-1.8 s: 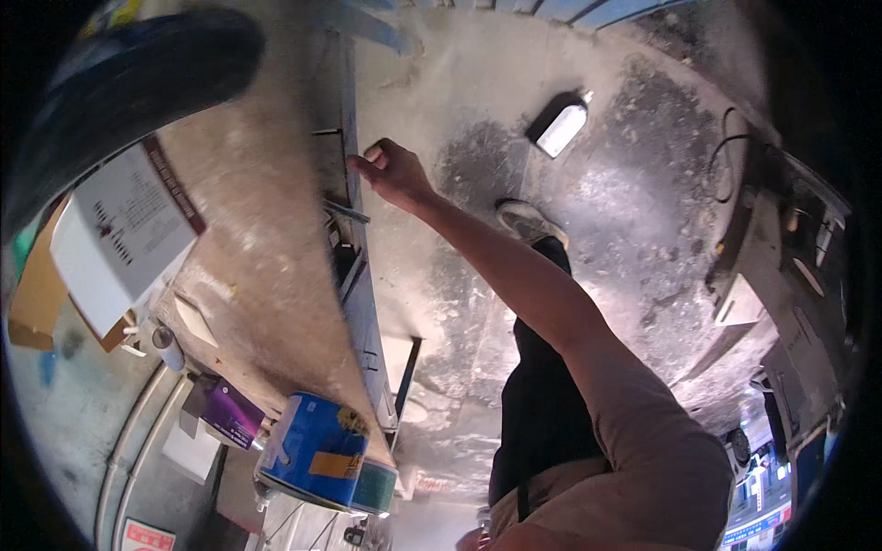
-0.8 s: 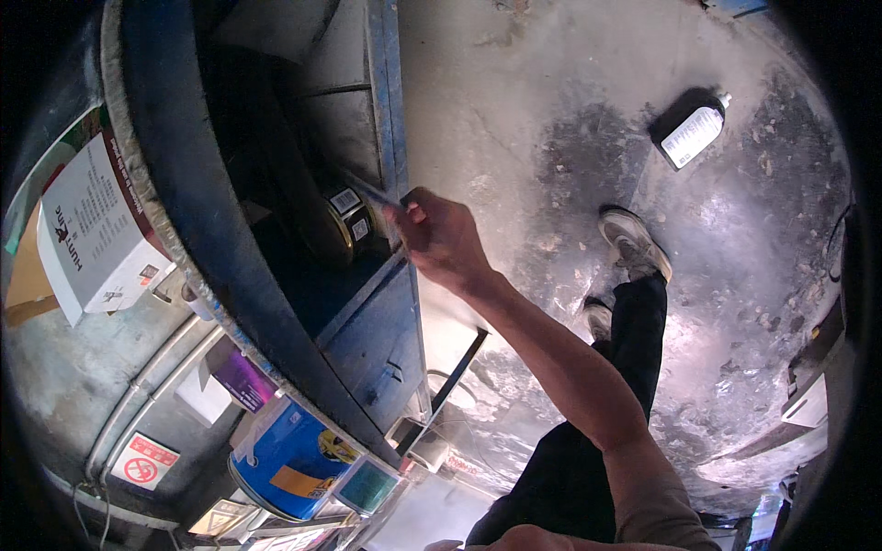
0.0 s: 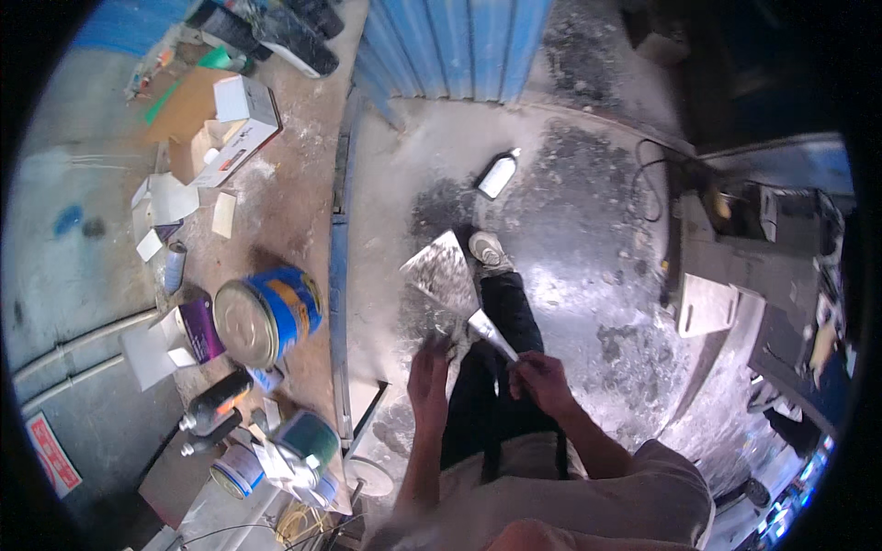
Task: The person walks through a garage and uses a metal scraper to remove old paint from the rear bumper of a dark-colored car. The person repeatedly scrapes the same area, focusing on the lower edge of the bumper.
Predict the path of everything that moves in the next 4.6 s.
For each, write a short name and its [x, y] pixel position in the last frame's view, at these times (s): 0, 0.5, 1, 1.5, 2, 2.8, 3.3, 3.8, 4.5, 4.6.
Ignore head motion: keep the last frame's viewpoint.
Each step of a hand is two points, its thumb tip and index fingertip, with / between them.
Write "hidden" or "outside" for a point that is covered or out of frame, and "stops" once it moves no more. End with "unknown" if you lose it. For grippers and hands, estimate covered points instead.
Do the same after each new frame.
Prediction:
metal scraper: [456, 293] [704, 542] outside outside [715, 545] [730, 541] [764, 524] [763, 519] [768, 515] [770, 514]
left hand: [438, 360]/[433, 339] [682, 524]/[666, 530] outside outside/[720, 547] [714, 543]/[718, 535] [728, 536]/[722, 537] [762, 520]/[758, 522] [763, 514]/[759, 515] [767, 514]/[769, 512] [767, 515]/[769, 512]
right hand: [519, 367]/[511, 366] [693, 536]/[710, 520] outside outside outside/[681, 550] [730, 538]/[724, 538] [749, 528]/[748, 526] [743, 519]/[741, 521] [767, 510]/[766, 509] [768, 510]/[767, 508]

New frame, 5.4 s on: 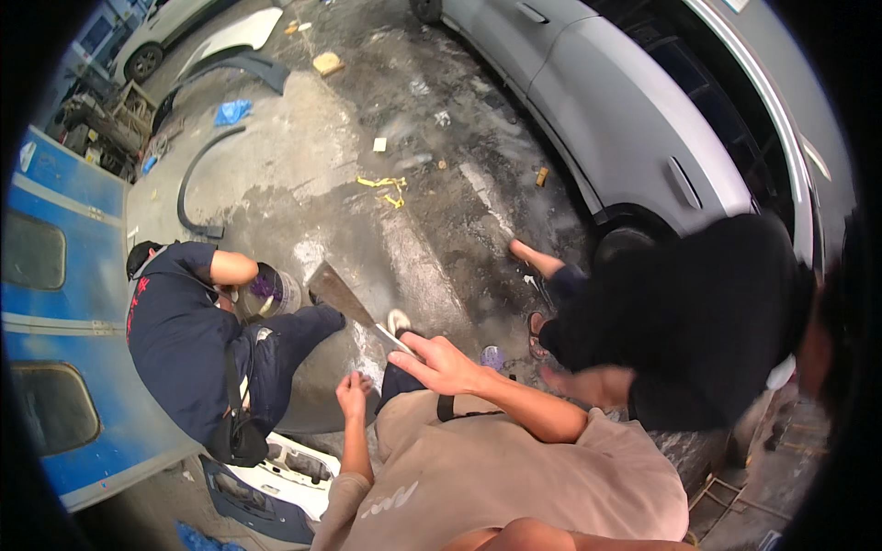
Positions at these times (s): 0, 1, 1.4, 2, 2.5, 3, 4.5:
metal scraper: [353, 309] [408, 44] [399, 10] outside outside hidden outside
left hand: [355, 371]/[363, 374] [325, 158]/[324, 166] [327, 131]/[336, 141] outside outside [287, 9]/[289, 11] outside
right hand: [395, 357]/[407, 354] [426, 47]/[430, 54] [412, 11]/[413, 16] outside outside outside outside

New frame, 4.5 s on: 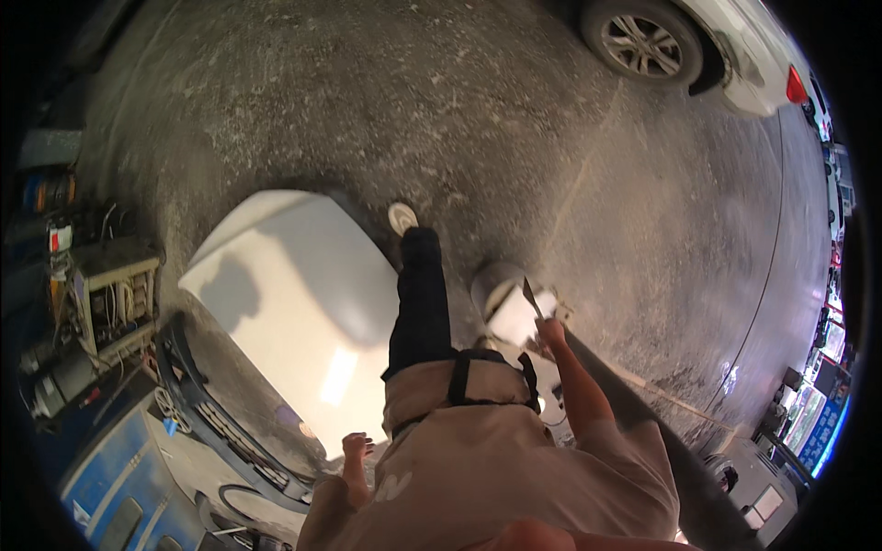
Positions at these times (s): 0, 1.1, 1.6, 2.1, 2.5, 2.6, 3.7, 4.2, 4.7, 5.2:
metal scraper: [532, 299] outside [150, 0] hidden hidden hidden hidden hidden hidden hidden
left hand: [363, 430]/[363, 429] [194, 140]/[198, 148] [114, 85]/[118, 87] [111, 82]/[114, 86] [101, 28]/[103, 29] unknown
right hand: [533, 318]/[539, 329] outside [149, 3]/[154, 1] unknown

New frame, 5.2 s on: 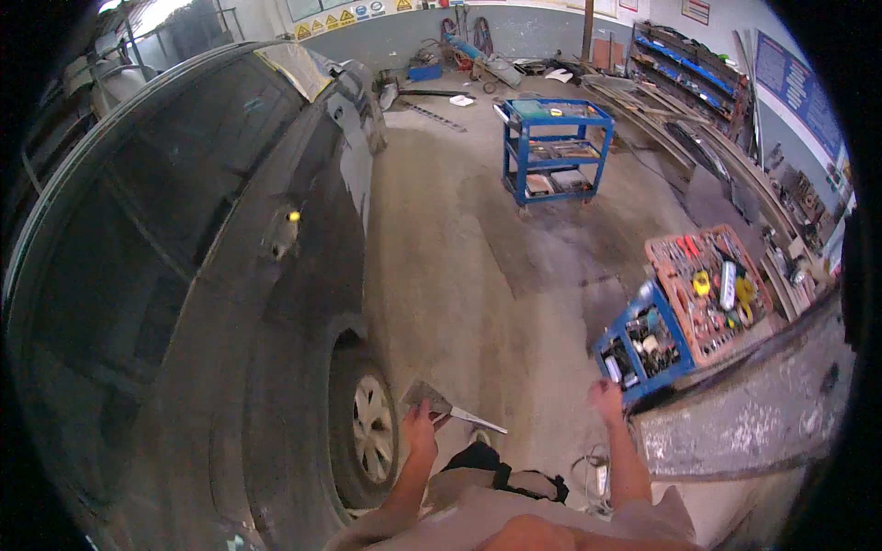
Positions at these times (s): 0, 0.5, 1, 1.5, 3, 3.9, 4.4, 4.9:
metal scraper: [437, 405] [440, 227] [410, 153] [415, 109] [378, 93] [387, 102] [371, 102] [371, 96]
left hand: [425, 398]/[433, 399] [432, 220]/[437, 226] [403, 151]/[407, 155] [410, 109]/[414, 112] [377, 93]/[376, 94] [444, 124]/[446, 129] [381, 108]/[379, 110] [372, 97]/[372, 100]
right hand: [594, 387]/[596, 388] [552, 352]/[554, 356] [458, 145]/[458, 149] [429, 107]/[429, 107] [384, 88]/[382, 91] [395, 99]/[391, 101] [379, 103]/[374, 99] [377, 102]/[374, 96]

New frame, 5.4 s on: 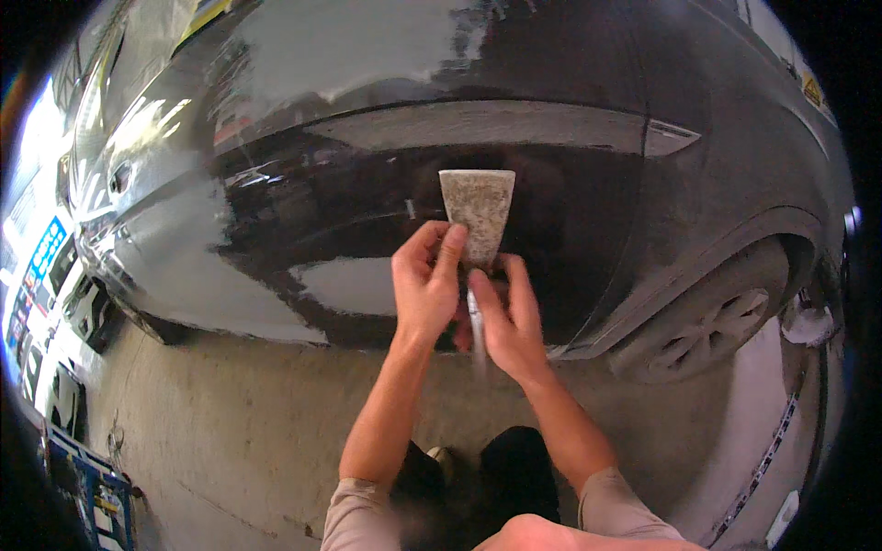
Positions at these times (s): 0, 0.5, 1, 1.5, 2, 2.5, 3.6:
metal scraper: [478, 237] [382, 193] [371, 192] [375, 184] [392, 180] [371, 192] [407, 168]
left hand: [456, 223]/[461, 237] [366, 198]/[366, 209] [357, 185]/[359, 200] [362, 181]/[357, 198] [379, 177]/[372, 190] [358, 184]/[357, 198] [395, 165]/[387, 178]
right hand: [478, 273]/[486, 256] [383, 191]/[392, 201] [379, 170]/[386, 188] [385, 165]/[387, 182] [398, 162]/[402, 182] [385, 173]/[389, 190] [420, 146]/[422, 167]

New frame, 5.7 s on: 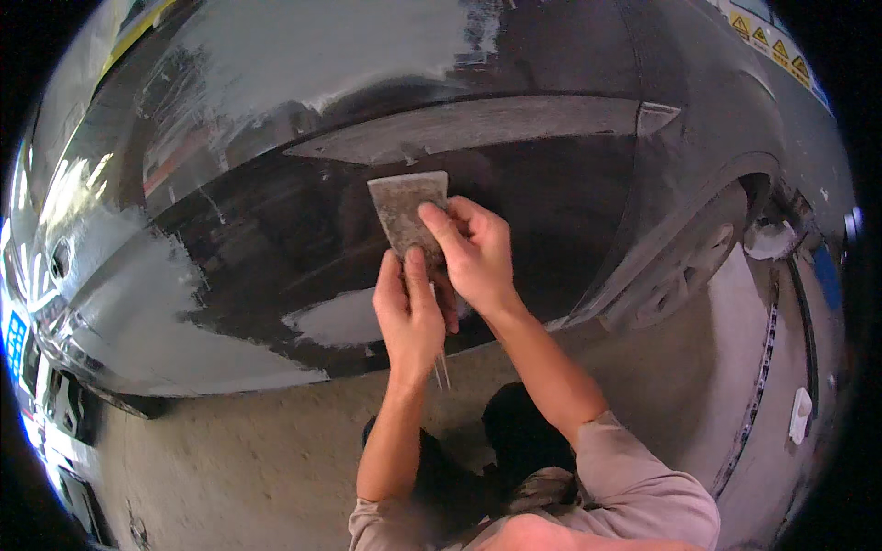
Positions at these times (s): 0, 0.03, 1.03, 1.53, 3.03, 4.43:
metal scraper: [416, 233] [412, 228] [471, 197] [478, 217] [472, 211] [500, 179]
left hand: [418, 249]/[430, 266] [414, 247]/[428, 263] [473, 216]/[481, 217] [479, 236]/[485, 246] [473, 237]/[471, 242] [508, 198]/[500, 185]
right hand: [426, 211]/[423, 221] [424, 208]/[423, 222] [483, 173]/[484, 198] [490, 191]/[483, 206] [487, 191]/[478, 199] [517, 168]/[509, 181]

